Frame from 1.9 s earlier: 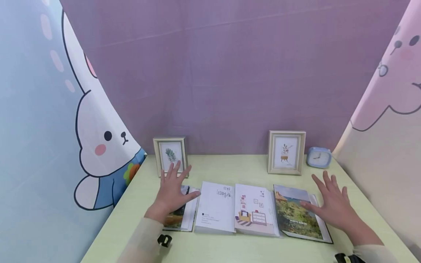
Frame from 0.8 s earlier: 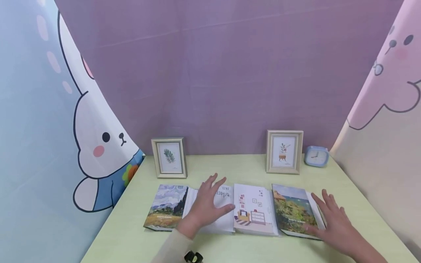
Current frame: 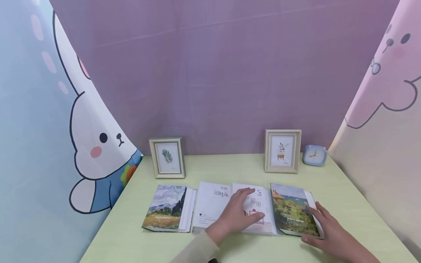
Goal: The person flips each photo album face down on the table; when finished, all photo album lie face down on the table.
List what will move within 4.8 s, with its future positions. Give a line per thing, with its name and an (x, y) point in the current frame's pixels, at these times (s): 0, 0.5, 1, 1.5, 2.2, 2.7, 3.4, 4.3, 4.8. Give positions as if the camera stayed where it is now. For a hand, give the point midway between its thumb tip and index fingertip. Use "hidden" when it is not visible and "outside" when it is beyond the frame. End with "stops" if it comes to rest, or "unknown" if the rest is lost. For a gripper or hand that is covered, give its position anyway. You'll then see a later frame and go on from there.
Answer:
green photo album with coastal painting cover: (295, 210) (295, 210) (295, 210) (294, 210) (296, 209) (293, 205) (293, 204) (298, 203) (302, 205)
left hand: (258, 201) (268, 205) (275, 208) (280, 212) (284, 214) (283, 211) (290, 211) (292, 212) (299, 222)
right hand: (303, 223) (305, 226) (306, 225) (306, 225) (302, 219) (299, 216) (298, 206) (306, 205) (316, 204)

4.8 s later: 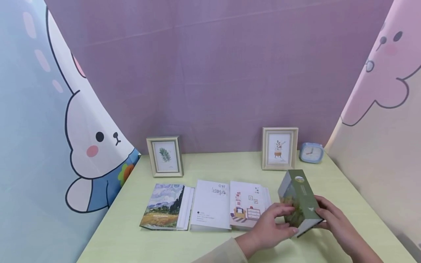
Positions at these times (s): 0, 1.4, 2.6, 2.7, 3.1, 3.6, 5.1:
green photo album with coastal painting cover: (299, 202) (300, 210) stops
left hand: (296, 219) (297, 230) (277, 212) (273, 210) (257, 206) (241, 204) (235, 203)
right hand: (313, 201) (319, 213) (307, 208) (305, 206) (290, 204) (271, 206) (256, 210)

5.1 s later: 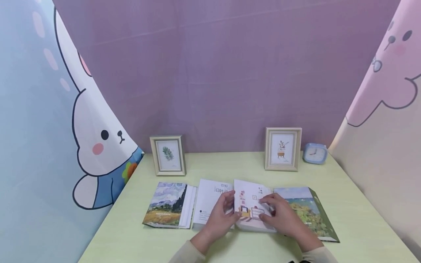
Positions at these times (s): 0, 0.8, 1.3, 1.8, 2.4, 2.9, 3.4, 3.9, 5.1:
pink photo album with room illustration: (254, 206) (253, 202) (249, 198) (249, 198) (253, 198) (257, 199) (261, 201) (261, 206) (257, 210)
left hand: (237, 202) (239, 202) (239, 203) (241, 204) (246, 207) (249, 211) (251, 217) (253, 221) (248, 224)
right hand: (258, 210) (255, 207) (254, 205) (255, 201) (259, 198) (266, 192) (267, 192) (271, 194) (269, 203)

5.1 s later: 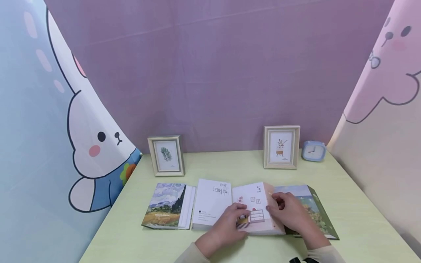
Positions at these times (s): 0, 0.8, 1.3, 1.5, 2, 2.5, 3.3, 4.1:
left hand: (248, 224) (247, 225) (247, 223) (243, 218) (221, 206) (200, 200) (195, 206) (197, 203)
right hand: (269, 202) (266, 207) (266, 203) (264, 197) (249, 194) (233, 199) (217, 209) (216, 214)

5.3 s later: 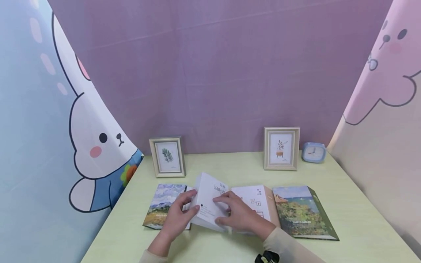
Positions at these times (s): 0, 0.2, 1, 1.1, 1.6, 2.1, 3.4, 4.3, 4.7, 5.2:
white photo album with Chinese lettering: (210, 202) (209, 201) (207, 199) (207, 199) (208, 198) (213, 198) (220, 199) (218, 201) (216, 202) (214, 203)
left hand: (197, 200) (197, 198) (194, 194) (194, 194) (199, 195) (204, 198) (211, 208) (211, 212) stops
right hand: (213, 210) (211, 209) (211, 204) (212, 203) (213, 200) (218, 192) (228, 194) (230, 199) (228, 200) (227, 203)

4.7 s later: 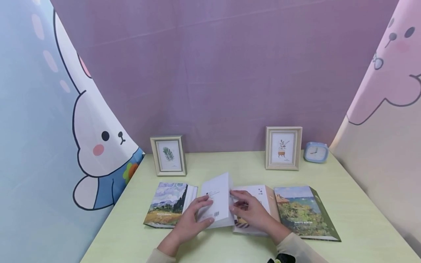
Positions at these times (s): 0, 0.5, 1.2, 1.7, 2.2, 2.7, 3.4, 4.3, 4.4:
left hand: (212, 212) (211, 212) (212, 215) (211, 214) (200, 206) (172, 199) (154, 199) (153, 203) (153, 203)
right hand: (229, 200) (228, 202) (229, 205) (229, 205) (225, 195) (203, 196) (185, 212) (178, 223) (178, 225)

